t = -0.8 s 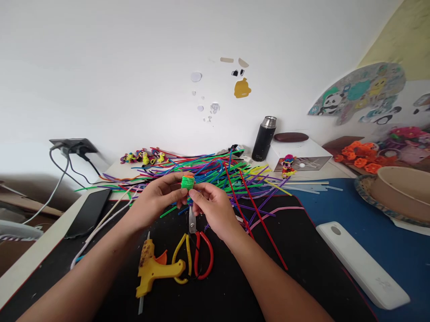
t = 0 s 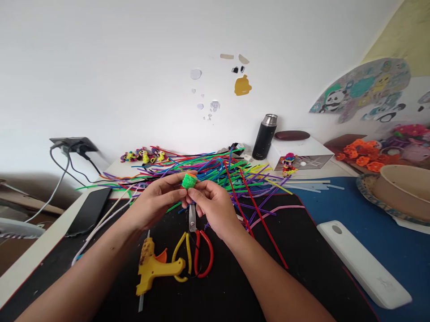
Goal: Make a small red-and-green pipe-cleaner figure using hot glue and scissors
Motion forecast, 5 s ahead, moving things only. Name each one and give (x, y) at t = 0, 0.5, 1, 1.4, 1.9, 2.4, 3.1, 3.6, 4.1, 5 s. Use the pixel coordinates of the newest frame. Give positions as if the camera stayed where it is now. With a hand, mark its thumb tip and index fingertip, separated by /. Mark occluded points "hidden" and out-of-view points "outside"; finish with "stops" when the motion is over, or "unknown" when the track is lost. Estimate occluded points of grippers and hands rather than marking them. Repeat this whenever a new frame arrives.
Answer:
red-and-green pipe-cleaner figure: (189, 182) (189, 182) (181, 176) (185, 183) (188, 187) (189, 186) stops
left hand: (189, 191)/(196, 176) (193, 189)/(199, 178) (183, 181)/(181, 171) (183, 185)/(182, 177) (188, 187)/(191, 183) (188, 182)/(188, 180) (191, 183)/(190, 181) (191, 183)/(191, 181) (191, 182)/(190, 180) (192, 182)/(187, 182)
right hand: (186, 188)/(192, 195) (188, 188)/(190, 195) (195, 178)/(196, 189) (200, 173)/(199, 183) (190, 182)/(193, 190) (192, 181)/(196, 192) (193, 181)/(198, 193) (193, 180)/(200, 194) stops

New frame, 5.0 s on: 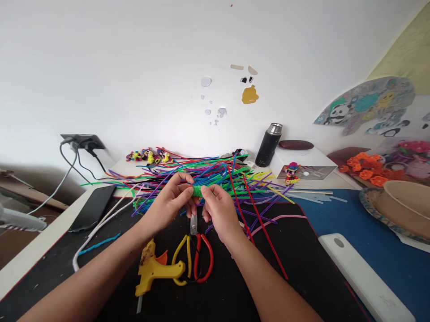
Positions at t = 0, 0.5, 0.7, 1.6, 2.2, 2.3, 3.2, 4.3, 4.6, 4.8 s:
left hand: (198, 186)/(192, 185) (198, 186)/(192, 187) (198, 187)/(192, 187) (198, 185)/(193, 186) (196, 185)/(194, 185) (196, 185)/(194, 185) (180, 170)/(179, 179) (191, 189)/(189, 193) (185, 184)/(183, 191) (169, 171)/(167, 178)

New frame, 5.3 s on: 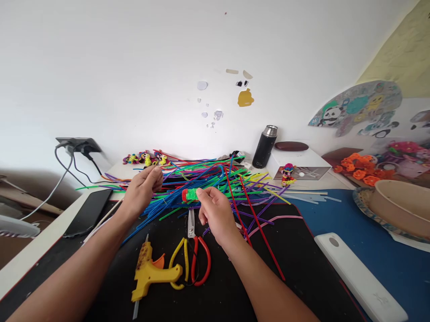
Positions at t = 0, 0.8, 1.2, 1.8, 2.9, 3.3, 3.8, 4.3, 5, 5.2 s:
red-and-green pipe-cleaner figure: (190, 195) (189, 196) (188, 196) (189, 197) (189, 198) (191, 195) (192, 197) (193, 195) (189, 191) (180, 183)
left hand: (162, 165)/(153, 183) (181, 200)/(189, 193) (181, 198)/(185, 196) (184, 198)/(185, 200) (183, 188)/(175, 196) (178, 176)/(175, 192) (191, 190)/(188, 196) (191, 191)/(188, 193) (196, 198)/(191, 192) (189, 188)/(184, 184)
right hand: (195, 187)/(202, 200) (194, 187)/(200, 201) (193, 187)/(200, 201) (193, 188)/(200, 201) (193, 188)/(200, 202) (195, 186)/(203, 202) (195, 187)/(202, 201) (195, 187)/(202, 201) (195, 189)/(203, 206) (193, 192)/(193, 203)

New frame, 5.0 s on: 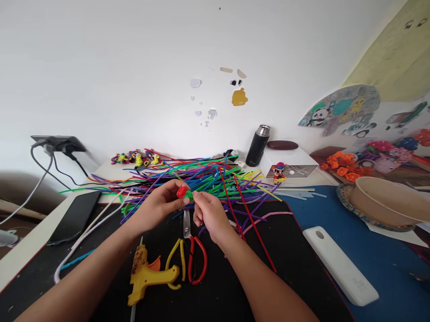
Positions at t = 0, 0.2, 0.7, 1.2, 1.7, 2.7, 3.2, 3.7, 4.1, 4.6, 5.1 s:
red-and-green pipe-cleaner figure: (185, 193) (175, 185) (181, 187) (188, 192) (187, 192) (189, 197) (184, 202) (184, 203) (183, 204) stops
left hand: (192, 200)/(186, 194) (185, 190)/(178, 186) (188, 193)/(183, 179) (193, 197)/(186, 181) (192, 198)/(185, 172) (174, 181)/(173, 183) (181, 193)/(185, 195) (182, 197)/(185, 195) (180, 197)/(187, 195) (181, 198)/(186, 198) (187, 201)/(189, 200)
right hand: (191, 191)/(198, 207) (188, 194)/(188, 204) (194, 188)/(195, 199) (200, 189)/(203, 200) (189, 192)/(189, 196) (189, 195)/(193, 200) (182, 199)/(188, 204) (182, 199)/(189, 204) (181, 200)/(188, 205) (181, 201)/(189, 206) (181, 202)/(186, 205)

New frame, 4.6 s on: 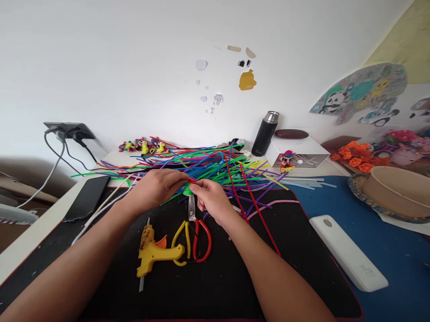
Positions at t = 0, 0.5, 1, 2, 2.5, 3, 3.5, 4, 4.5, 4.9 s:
red-and-green pipe-cleaner figure: (189, 188) (187, 189) (190, 184) (179, 192) (183, 185) stops
left hand: (185, 181)/(191, 182) (191, 182)/(193, 183) (192, 176)/(191, 175) (178, 186)/(183, 187) (182, 178)/(186, 178) (185, 175)/(189, 180) (188, 182)/(180, 192) (188, 177)/(187, 181) stops
right hand: (186, 184)/(194, 190) (186, 184)/(190, 189) (188, 179)/(193, 186) (174, 191)/(184, 197) (182, 182)/(184, 195) (183, 183)/(185, 195) (180, 188)/(186, 199) (186, 180)/(191, 192) stops

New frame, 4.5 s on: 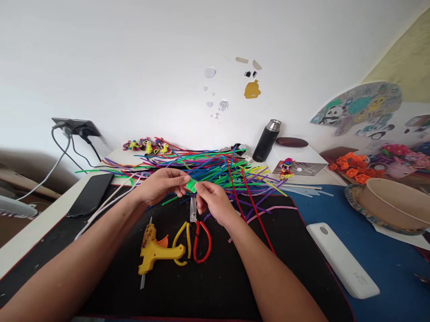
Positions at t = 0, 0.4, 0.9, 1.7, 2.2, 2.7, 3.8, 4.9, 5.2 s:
left hand: (192, 179)/(189, 183) (191, 180)/(188, 183) (189, 178)/(188, 181) (196, 177)/(192, 181) (193, 178)/(191, 183) (189, 176)/(190, 176) stops
right hand: (194, 182)/(195, 195) (194, 183)/(195, 196) (193, 183)/(196, 196) (197, 180)/(199, 187) (194, 181)/(198, 189) (202, 175)/(198, 188) (197, 177)/(197, 184) (197, 177)/(196, 186) (187, 185)/(192, 186)

